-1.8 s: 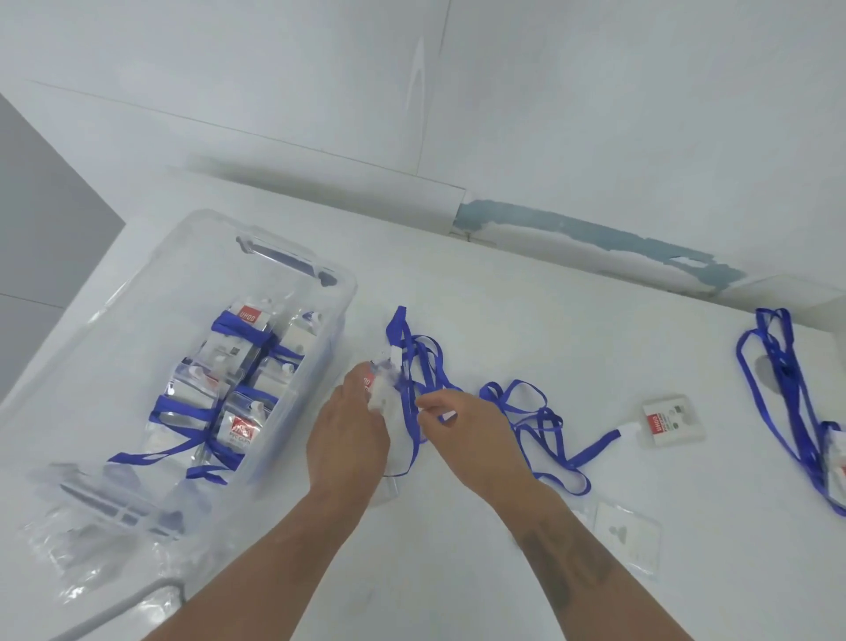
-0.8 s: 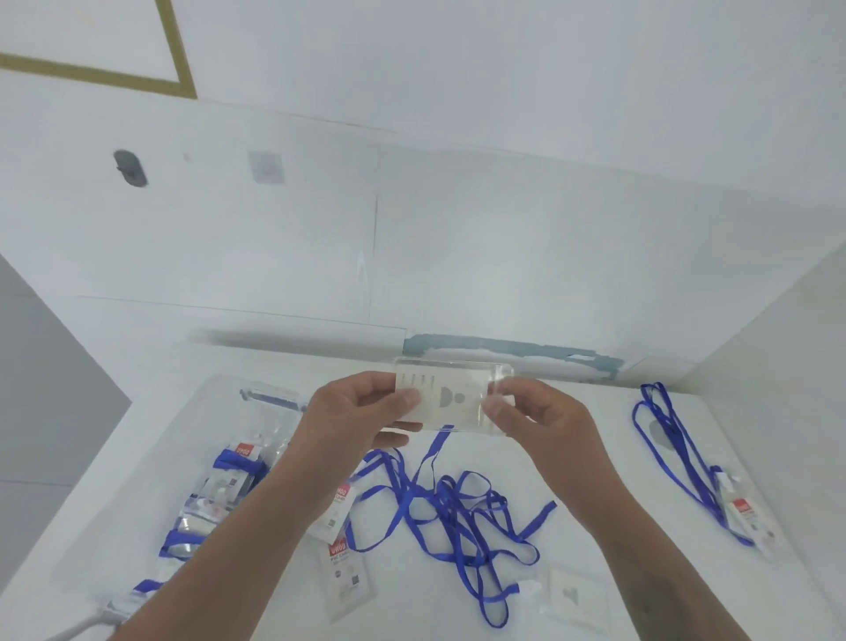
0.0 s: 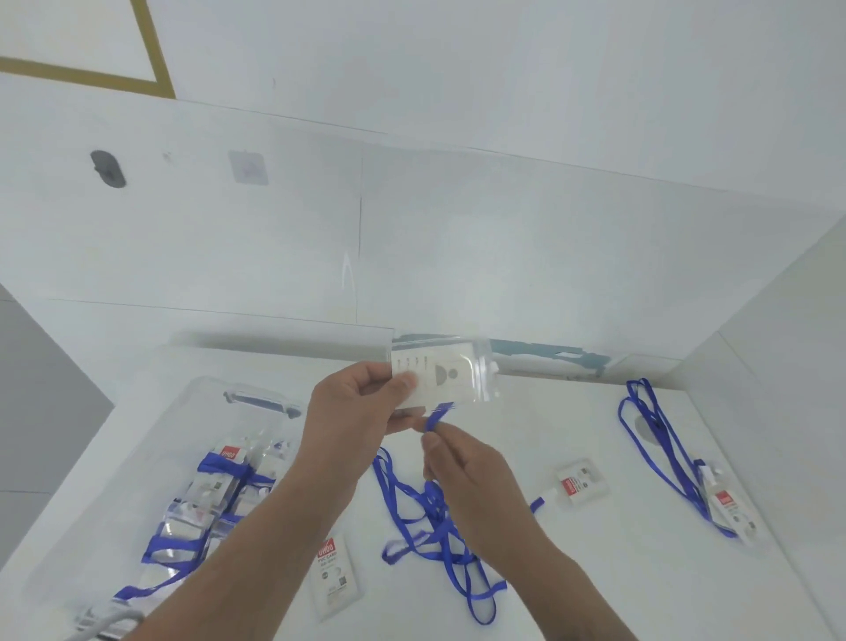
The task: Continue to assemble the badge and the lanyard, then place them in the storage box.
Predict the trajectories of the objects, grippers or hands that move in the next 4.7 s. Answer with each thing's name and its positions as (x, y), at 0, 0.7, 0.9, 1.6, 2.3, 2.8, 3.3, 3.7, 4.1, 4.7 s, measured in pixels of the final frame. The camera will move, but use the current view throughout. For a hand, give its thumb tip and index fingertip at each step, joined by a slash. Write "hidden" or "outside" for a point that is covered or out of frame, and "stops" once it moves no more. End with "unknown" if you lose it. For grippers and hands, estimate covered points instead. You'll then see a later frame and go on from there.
clear badge holder with blue lanyard: (443, 371) (449, 443) (422, 389) (440, 475) (398, 455) (386, 477) (312, 461) (233, 526) (195, 498) (246, 491)
left hand: (409, 374)/(411, 372) (409, 432)/(408, 435) (390, 398)/(392, 402) (400, 453)/(405, 457) (370, 439)/(367, 442) (349, 476)/(365, 474) (286, 477)/(295, 472) (223, 490)/(222, 485) (183, 466)/(177, 472) (230, 472)/(232, 480)
right hand: (429, 433)/(412, 453) (459, 384)/(449, 384) (435, 439)/(428, 467) (447, 400)/(441, 401) (410, 437)/(415, 440) (372, 425)/(391, 446) (325, 423)/(312, 433) (235, 479)/(238, 490) (194, 449)/(207, 438) (264, 443)/(261, 447)

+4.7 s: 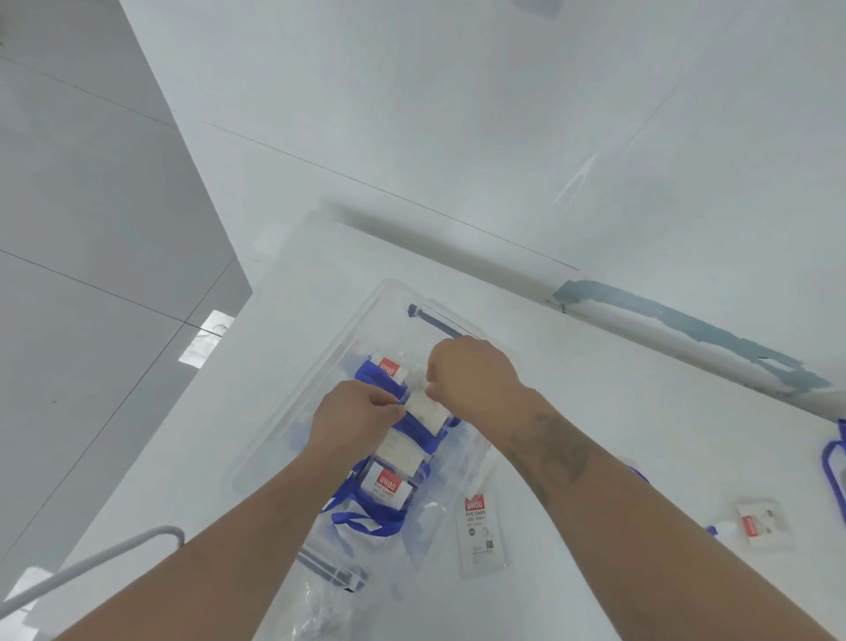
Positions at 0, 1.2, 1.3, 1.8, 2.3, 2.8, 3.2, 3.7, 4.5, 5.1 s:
clear badge holder with blue lanyard: (418, 428) (424, 424) (425, 427) (433, 420) (443, 418) stops
clear badge holder with blue lanyard: (478, 529) (478, 529) (478, 529) (478, 529) (478, 529) (478, 529) (478, 529) (480, 526) (532, 533) (699, 517)
left hand: (401, 400)/(402, 410) (419, 436)/(395, 421) (418, 451)/(395, 422) (428, 425)/(410, 404) (430, 386)/(422, 376) (552, 424)/(551, 392) (574, 499)/(576, 466) (490, 548)/(480, 505) (533, 537)/(514, 518) (757, 526)/(776, 524)
right hand: (446, 380)/(443, 385) (531, 364)/(512, 359) (546, 371)/(527, 365) (573, 387)/(553, 381) (576, 388)/(564, 380) (685, 483)/(678, 452) (667, 546)/(653, 517) (521, 551)/(514, 519) (561, 575)/(554, 563) (746, 573)/(786, 527)

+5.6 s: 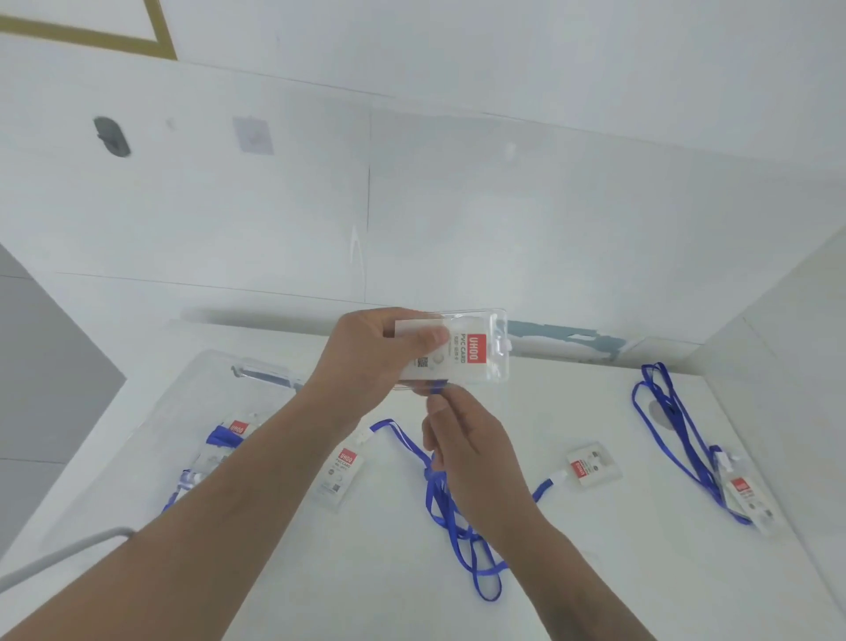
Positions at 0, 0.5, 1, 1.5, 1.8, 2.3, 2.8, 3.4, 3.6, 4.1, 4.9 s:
clear badge holder with blue lanyard: (451, 348) (455, 447) (433, 400) (437, 460) (417, 399) (411, 412) (424, 488) (400, 487) (381, 482) (289, 451) (226, 478)
left hand: (440, 333)/(446, 328) (464, 420)/(466, 420) (424, 380)/(437, 379) (438, 432)/(439, 433) (410, 379)/(423, 381) (414, 394)/(422, 403) (436, 459)/(438, 459) (419, 472)/(408, 457) (397, 461)/(394, 449) (285, 417)/(291, 423) (218, 453)/(211, 458)
right hand: (439, 400)/(419, 415) (468, 382)/(463, 377) (435, 441)/(431, 472) (450, 396)/(446, 398) (438, 428)/(435, 450) (430, 416)/(429, 430) (444, 436)/(450, 436) (414, 436)/(404, 454) (384, 430)/(382, 446) (310, 381)/(294, 414) (220, 446)/(224, 448)

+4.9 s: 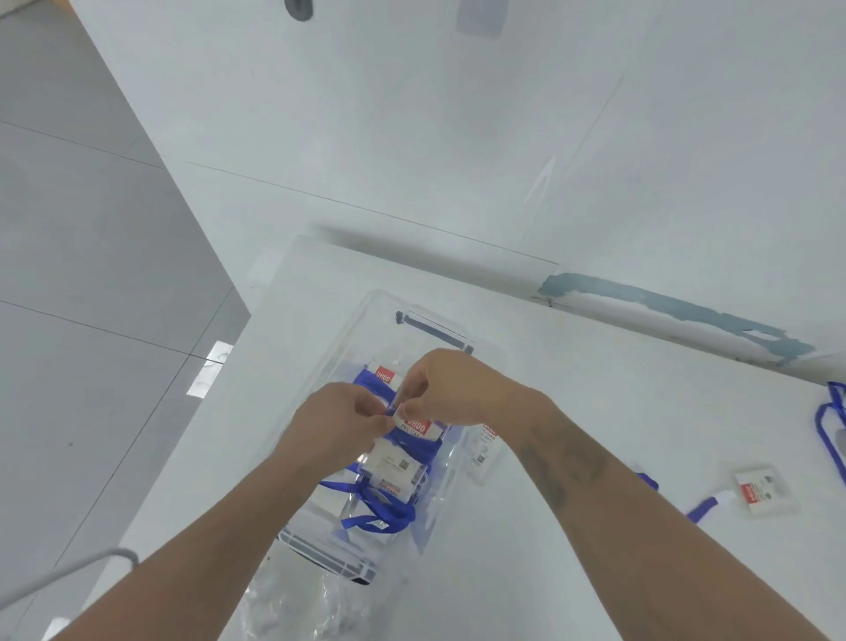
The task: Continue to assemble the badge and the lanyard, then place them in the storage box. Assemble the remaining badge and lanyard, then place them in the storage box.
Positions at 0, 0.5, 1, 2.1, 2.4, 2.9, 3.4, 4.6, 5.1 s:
clear badge holder with blue lanyard: (406, 447) (401, 470) (400, 473) (416, 474) stops
clear badge holder with blue lanyard: (484, 451) (484, 451) (484, 451) (484, 451) (490, 445) (500, 435) (510, 425) (600, 438) (682, 429)
left hand: (395, 415)/(389, 421) (387, 443)/(378, 452) (387, 440)/(364, 434) (604, 391)/(601, 408) (687, 436)/(684, 455) (658, 453)/(670, 479) (522, 441)/(512, 403) (595, 437)/(593, 437) (691, 422)/(689, 410)
right hand: (398, 408)/(398, 410) (410, 420)/(411, 412) (417, 412)/(410, 396) (724, 433)/(714, 429) (822, 487)/(812, 481) (785, 501)/(771, 495) (586, 430)/(571, 425) (660, 439)/(663, 439) (729, 473)/(705, 481)

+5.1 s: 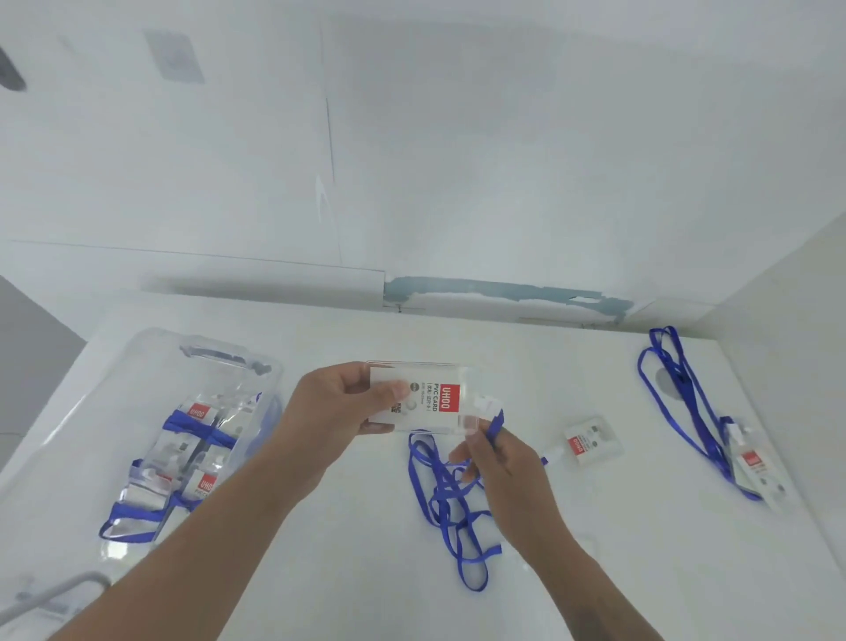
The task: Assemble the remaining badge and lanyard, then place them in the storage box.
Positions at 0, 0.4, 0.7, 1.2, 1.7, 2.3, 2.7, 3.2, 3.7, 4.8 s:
clear badge holder with blue lanyard: (423, 398) (440, 406) (440, 466) (421, 409) (411, 456) (422, 330) (402, 334) (405, 445) (400, 460) (145, 441)
left hand: (403, 388)/(406, 378) (422, 401)/(422, 397) (425, 447)/(424, 448) (401, 403)/(404, 399) (392, 431)/(390, 433) (395, 318)/(402, 310) (380, 319)/(378, 319) (391, 421)/(396, 413) (416, 441)/(401, 428) (138, 419)/(139, 425)
right hand: (474, 429)/(456, 442) (408, 477)/(439, 506) (454, 415)/(455, 430) (404, 490)/(409, 495) (415, 416)/(411, 417) (448, 349)/(441, 352) (402, 401)/(387, 407) (410, 412)/(422, 407) (391, 422)/(408, 401) (183, 383)/(179, 369)

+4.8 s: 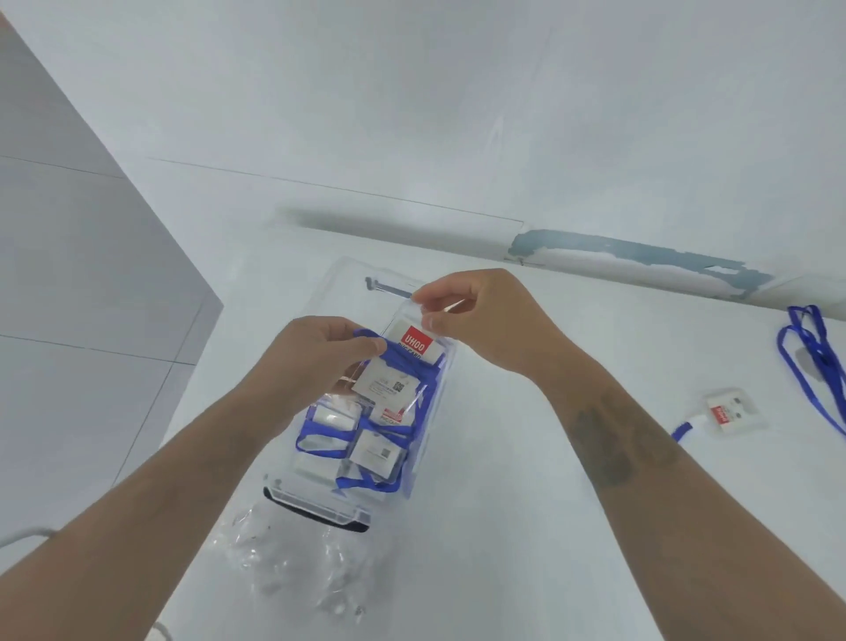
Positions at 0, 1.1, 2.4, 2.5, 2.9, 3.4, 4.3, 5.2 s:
clear badge holder with blue lanyard: (403, 365) (362, 387) (356, 375) (355, 371) (356, 361) (339, 372) stops
left hand: (383, 344)/(382, 350) (340, 363)/(343, 387) (344, 356)/(348, 381) (346, 358)/(345, 380) (336, 332)/(340, 338) (477, 339)/(501, 342) (637, 404)/(649, 409) (631, 418)/(638, 417)
right hand: (425, 313)/(416, 300) (353, 328)/(345, 325) (369, 307)/(363, 296) (374, 304)/(369, 293) (432, 309)/(425, 296) (590, 339)/(580, 328) (729, 420)/(710, 414) (664, 429)/(654, 432)

